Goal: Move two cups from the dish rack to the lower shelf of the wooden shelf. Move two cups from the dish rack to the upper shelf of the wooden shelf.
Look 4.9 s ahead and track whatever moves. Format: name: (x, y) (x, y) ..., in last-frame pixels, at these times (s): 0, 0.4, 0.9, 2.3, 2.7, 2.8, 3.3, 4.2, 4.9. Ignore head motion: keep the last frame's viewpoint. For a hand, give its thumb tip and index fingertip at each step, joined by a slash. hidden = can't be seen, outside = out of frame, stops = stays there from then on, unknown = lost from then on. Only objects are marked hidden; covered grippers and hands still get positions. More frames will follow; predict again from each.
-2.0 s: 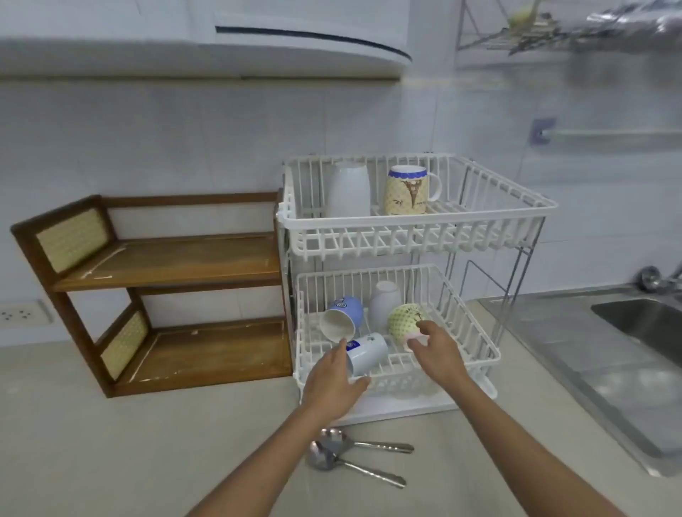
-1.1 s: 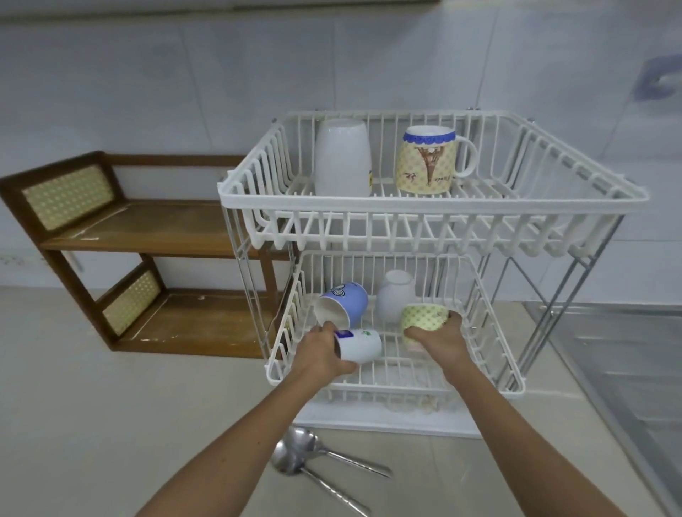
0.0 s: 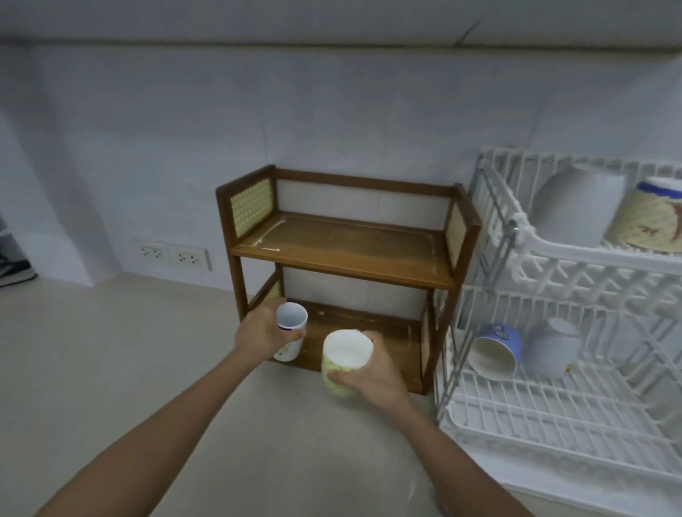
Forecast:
green patterned cup: (345, 361) (331, 330) stops
blue cartoon face mug: (496, 352) (496, 352) (496, 352) (506, 348) (504, 348) (511, 349) (605, 432) (281, 215) (305, 216)
white Jotun mug: (553, 348) (553, 348) (553, 348) (553, 348) (549, 346) (551, 356) (628, 393) (341, 224) (350, 215)
left hand: (307, 332)/(289, 305) (302, 321)/(288, 299) (303, 321)/(286, 294) (524, 379)/(485, 328) (525, 369)/(487, 325) (536, 367)/(496, 321) (630, 469)/(586, 372) (304, 206)/(279, 184) (323, 204)/(296, 184)
right hand: (326, 379)/(354, 335) (314, 338)/(344, 308) (317, 337)/(338, 316) (579, 376)/(556, 343) (546, 353)/(564, 346) (553, 343)/(545, 327) (607, 423)/(612, 376) (311, 235)/(358, 213) (326, 220)/(365, 208)

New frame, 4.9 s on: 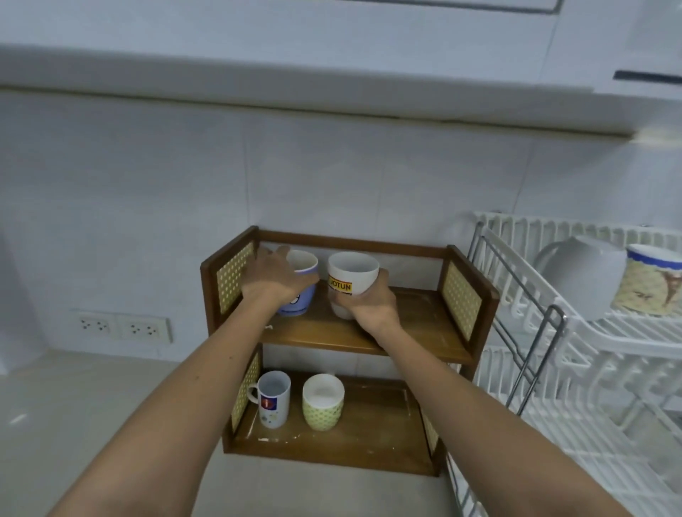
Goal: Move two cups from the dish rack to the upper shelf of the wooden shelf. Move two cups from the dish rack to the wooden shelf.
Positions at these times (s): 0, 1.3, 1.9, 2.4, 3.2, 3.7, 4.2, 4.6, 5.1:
white Jotun mug: (584, 276) (578, 290) (608, 262) (674, 209) (344, 406) (359, 414) (380, 412) (386, 404) (385, 403)
cream Paris Eiffel Tower mug: (650, 280) (644, 286) outside outside (430, 284) (421, 297) stops
left hand: (320, 271)/(284, 248) (586, 259)/(616, 270) (573, 276)/(613, 220) outside/(600, 182) (378, 435)/(322, 376) (384, 442)/(345, 389) (403, 437)/(364, 395) (409, 429)/(369, 395) (368, 410)/(360, 393)
right hand: (326, 291)/(364, 274) outside/(625, 251) outside outside (397, 274)/(459, 263) (396, 295)/(441, 278) outside/(396, 492) outside/(381, 507) outside/(374, 490)

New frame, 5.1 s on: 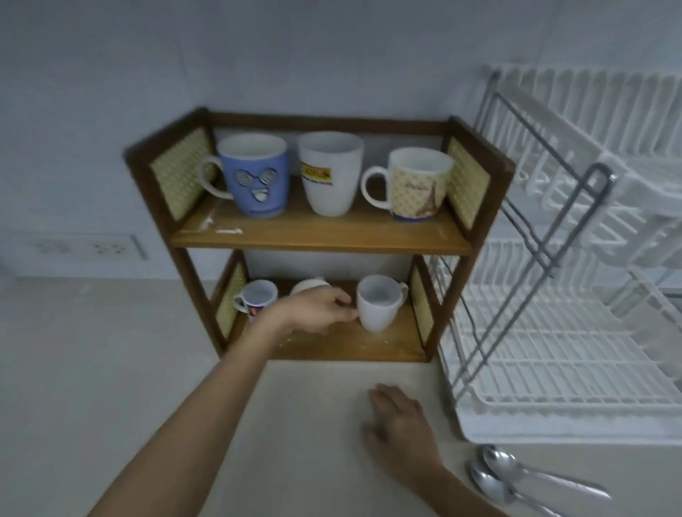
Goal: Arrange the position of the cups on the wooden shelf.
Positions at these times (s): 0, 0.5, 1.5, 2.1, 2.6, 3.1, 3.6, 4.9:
small white mug with red and blue logo: (258, 298) (258, 298) (258, 298) (258, 298) (258, 298) (267, 309) (270, 306) (267, 301)
green patterned cup: (308, 290) (308, 290) (308, 290) (308, 290) (308, 290) (312, 307) (321, 308) (331, 304)
white Jotun mug: (330, 173) (330, 184) (312, 178) (319, 177) (325, 177) stops
left hand: (359, 312)/(351, 296) (284, 163)/(259, 122) (265, 166)/(251, 124) (343, 160)/(315, 122) (344, 158)/(328, 111) (270, 317)/(276, 278) (271, 308)/(276, 270) (338, 308)/(324, 271)
right hand: (362, 419)/(369, 380) (296, 142)/(341, 124) (292, 179)/(295, 125) (390, 188)/(388, 143) (379, 176)/(391, 129) (312, 304)/(325, 279) (323, 318)/(299, 286) (373, 312)/(374, 281)

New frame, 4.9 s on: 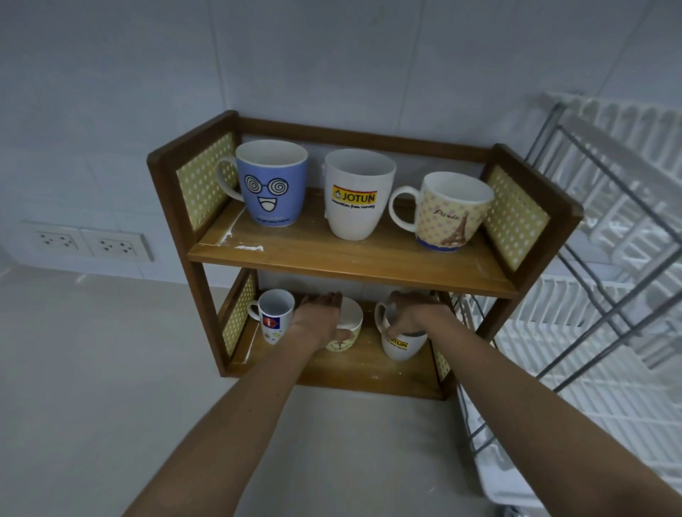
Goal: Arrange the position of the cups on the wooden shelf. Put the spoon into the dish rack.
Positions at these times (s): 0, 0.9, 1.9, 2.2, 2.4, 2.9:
metal spoon: hidden outside outside outside outside (586, 403)
metal spoon: hidden outside outside outside (663, 403) (600, 391)
left hand: (352, 332)/(339, 289) (369, 462)/(370, 421) outside outside (672, 459)/(674, 473) (537, 388)/(544, 394)
right hand: (390, 340)/(390, 304) (412, 481)/(402, 447) outside (670, 487)/outside (620, 400)/(623, 400) (568, 392)/(573, 393)

